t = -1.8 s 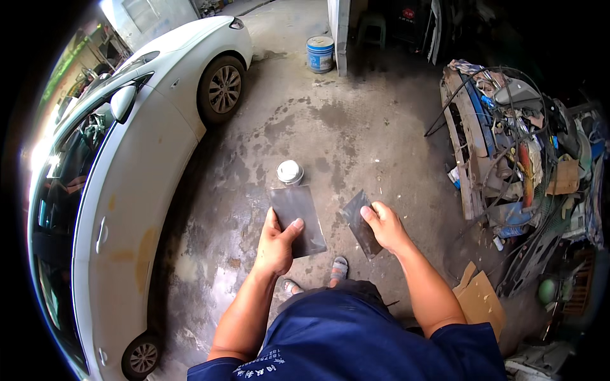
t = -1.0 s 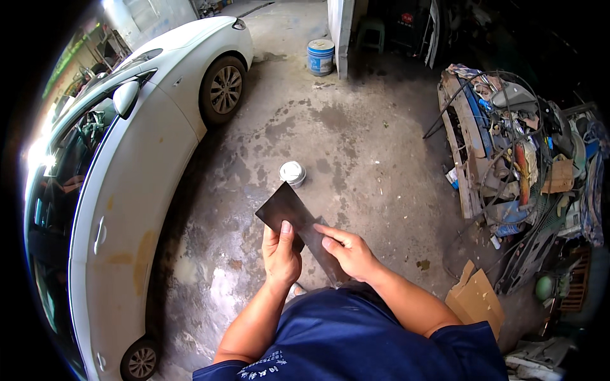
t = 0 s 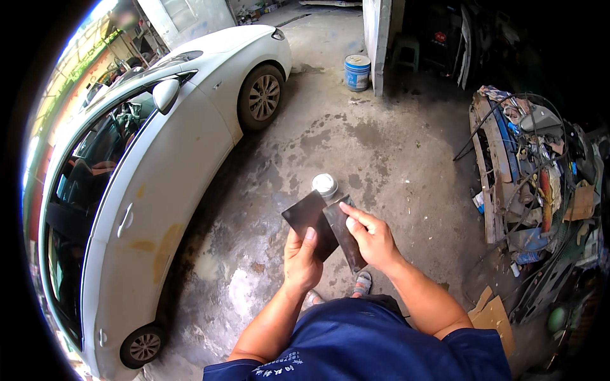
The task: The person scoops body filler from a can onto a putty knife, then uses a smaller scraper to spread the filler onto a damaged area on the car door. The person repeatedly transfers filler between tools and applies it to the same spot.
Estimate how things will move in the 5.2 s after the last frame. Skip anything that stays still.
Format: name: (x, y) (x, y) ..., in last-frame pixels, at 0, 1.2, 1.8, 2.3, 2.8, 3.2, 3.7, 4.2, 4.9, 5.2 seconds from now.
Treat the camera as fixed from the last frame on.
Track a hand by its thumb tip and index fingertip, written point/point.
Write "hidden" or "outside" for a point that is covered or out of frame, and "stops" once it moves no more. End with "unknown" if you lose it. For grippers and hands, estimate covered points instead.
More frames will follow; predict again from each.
dark rectangular steel putty scraper: (311, 224) (306, 236) (292, 226) (283, 210) (271, 222) (279, 234) (280, 244) (295, 237) (298, 251) (308, 248)
gray steel scraper with filler-stained edges: (346, 233) (322, 268) (347, 203) (313, 256) (337, 218) (303, 214) (338, 192) (341, 203) (346, 213) (336, 222)
left hand: (309, 230)/(310, 212) (289, 224)/(315, 230) (294, 222)/(267, 202) (285, 208)/(253, 194) (246, 219)/(274, 200) (261, 233)/(286, 211) (261, 244)/(284, 223) (303, 259)/(290, 223) (296, 236)/(288, 230) (304, 240)/(301, 230)
right hand: (348, 225)/(342, 210) (320, 251)/(307, 238) (349, 196)/(341, 180) (313, 249)/(321, 251) (337, 212)/(344, 192) (304, 213)/(318, 174) (337, 185)/(341, 158) (340, 197)/(320, 181) (348, 209)/(347, 195) (338, 225)/(338, 208)

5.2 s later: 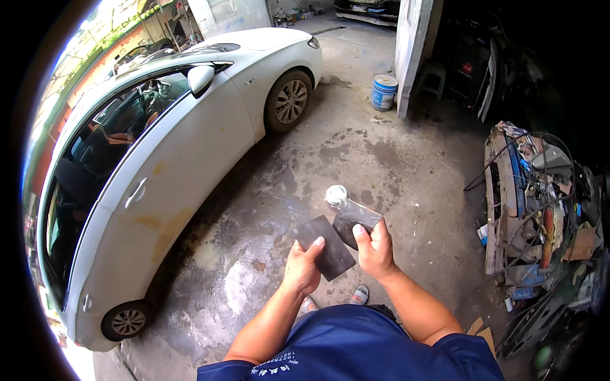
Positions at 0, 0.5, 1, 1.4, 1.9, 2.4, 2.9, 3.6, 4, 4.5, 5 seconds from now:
dark rectangular steel putty scraper: (324, 247) (316, 234) (326, 238) (326, 234) (348, 256) (356, 247) (338, 270) (328, 281) (320, 274) (308, 278) (305, 273)
gray steel scraper with filler-stained edges: (356, 225) (341, 248) (356, 253) (367, 257) (380, 262) (428, 227) (380, 264) (366, 278) (355, 271) (355, 234) (345, 246)
left hand: (322, 239)/(320, 230) (319, 232)/(318, 227) (326, 235)/(325, 229) (321, 230)/(318, 219) (355, 247)/(355, 231) (361, 240)/(361, 229) (360, 237)/(358, 232) (343, 253)/(342, 255) (326, 243)/(326, 246) (308, 246)/(308, 251) (303, 246)/(300, 255)
right hand: (358, 227)/(360, 212) (351, 257)/(343, 233) (350, 258)/(346, 234) (356, 253)/(355, 235) (379, 252)/(369, 253) (435, 216)/(435, 227) (376, 261)/(391, 260) (358, 272)/(370, 264) (343, 260)/(357, 257) (354, 222)/(360, 225) (343, 240)/(343, 229)

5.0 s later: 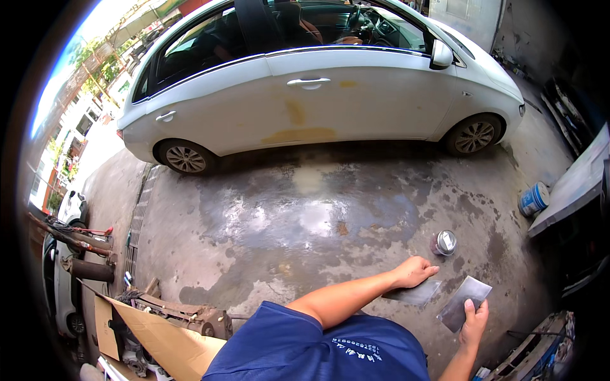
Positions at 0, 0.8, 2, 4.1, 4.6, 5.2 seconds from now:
dark rectangular steel putty scraper: (414, 291) (418, 292) (432, 316) (455, 281) (458, 282) (450, 288)
gray steel scraper with filler-stained edges: (464, 304) (448, 286) (483, 286) (464, 324) (456, 319) (440, 318)
left hand: (436, 273)/(424, 276) (447, 266)/(446, 270) (461, 298)/(450, 303) (461, 280)/(464, 259) (457, 282)/(464, 261) (452, 281)/(457, 267)
right hand: (469, 300)/(473, 291) (465, 299)/(463, 304) (488, 289)/(486, 283) (468, 324)/(459, 313) (472, 314)/(472, 311) (443, 310)/(446, 312)

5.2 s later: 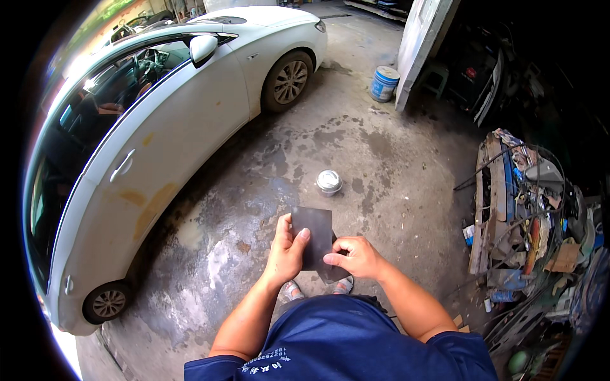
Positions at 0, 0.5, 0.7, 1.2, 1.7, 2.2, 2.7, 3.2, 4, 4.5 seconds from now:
dark rectangular steel putty scraper: (313, 237) (312, 243) (312, 246) (322, 249) (276, 227) (296, 239) (297, 236) (293, 222) (298, 226) (297, 225)
gray steel scraper with filler-stained edges: (335, 265) (358, 221) (349, 236) (329, 215) (343, 233) (325, 211) (322, 209) (304, 246) (310, 250) (305, 258)
left hand: (307, 231)/(303, 215) (306, 244)/(307, 228) (305, 249)/(308, 235) (316, 250)/(315, 240) (273, 213)/(274, 200) (274, 220)/(300, 214) (260, 217)/(299, 210) (246, 212)/(297, 205) (248, 208)/(306, 206) (247, 211)/(304, 209)
right hand: (327, 258)/(337, 255) (365, 210)/(368, 217) (351, 233)/(353, 227) (337, 232)/(339, 226) (349, 225)/(353, 235) (324, 215)/(336, 181) (322, 215)/(334, 181) (312, 246)/(318, 208) (318, 250)/(314, 215) (315, 254)/(312, 218)

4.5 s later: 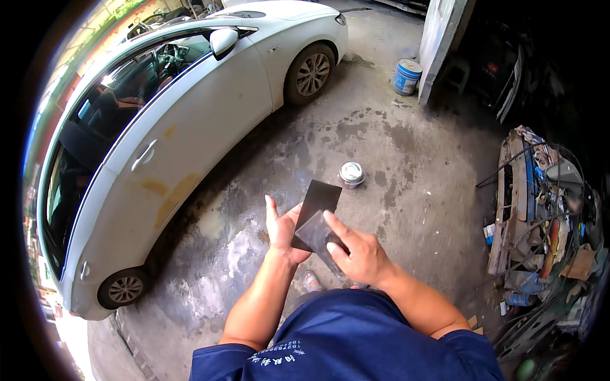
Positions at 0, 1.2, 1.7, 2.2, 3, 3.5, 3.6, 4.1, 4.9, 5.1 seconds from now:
dark rectangular steel putty scraper: (316, 212) (324, 222) (328, 227) (325, 230) (320, 215) (344, 212) (360, 214) (416, 215) (419, 242) (407, 223)
gray steel scraper with filler-stained edges: (323, 245) (352, 219) (367, 185) (344, 202) (342, 223) (393, 231) (394, 257) (437, 248) (445, 250) (439, 234)
left hand: (267, 197)/(324, 196) (318, 219)/(324, 199) (320, 221)/(325, 209) (318, 220)/(321, 220) (322, 212)/(314, 199) (348, 207)/(344, 194) (365, 211)/(362, 199) (419, 214)/(416, 204) (440, 225)/(437, 219) (431, 210)/(427, 212)
right hand: (334, 240)/(331, 204) (357, 212)/(359, 181) (373, 180)/(371, 156) (349, 213)/(355, 214) (360, 239)/(346, 223) (395, 233)/(391, 225) (395, 246)/(387, 243) (446, 235)/(447, 240) (440, 239)/(445, 236) (434, 228)/(441, 224)

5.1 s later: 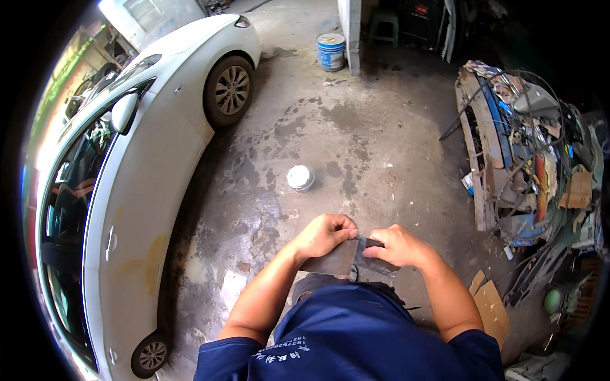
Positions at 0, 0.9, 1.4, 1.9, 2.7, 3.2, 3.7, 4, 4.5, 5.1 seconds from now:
dark rectangular steel putty scraper: (331, 258) (345, 204) (355, 205) (334, 226) (296, 221) (299, 206) (302, 207) (297, 203) (309, 196) (320, 185)
gray steel scraper with filler-stained edges: (375, 257) (371, 167) (360, 148) (336, 181) (331, 188) (331, 199) (328, 193) (325, 187) (338, 186) (357, 202)
left hand: (356, 234)/(354, 235) (345, 165)/(345, 174) (347, 173)/(344, 174) (334, 189)/(334, 201) (271, 216)/(284, 198) (295, 201)/(284, 195) (298, 201)/(287, 196) (295, 197)/(284, 191) (309, 194)/(301, 188) (316, 189)/(308, 179)
right hand: (366, 254)/(377, 243) (366, 156)/(376, 159) (355, 138)/(357, 141) (329, 174)/(334, 172) (328, 183)/(316, 173) (328, 196)/(308, 182) (325, 191)/(303, 177) (324, 190)/(304, 171) (337, 189)/(318, 182) (344, 193)/(327, 183)

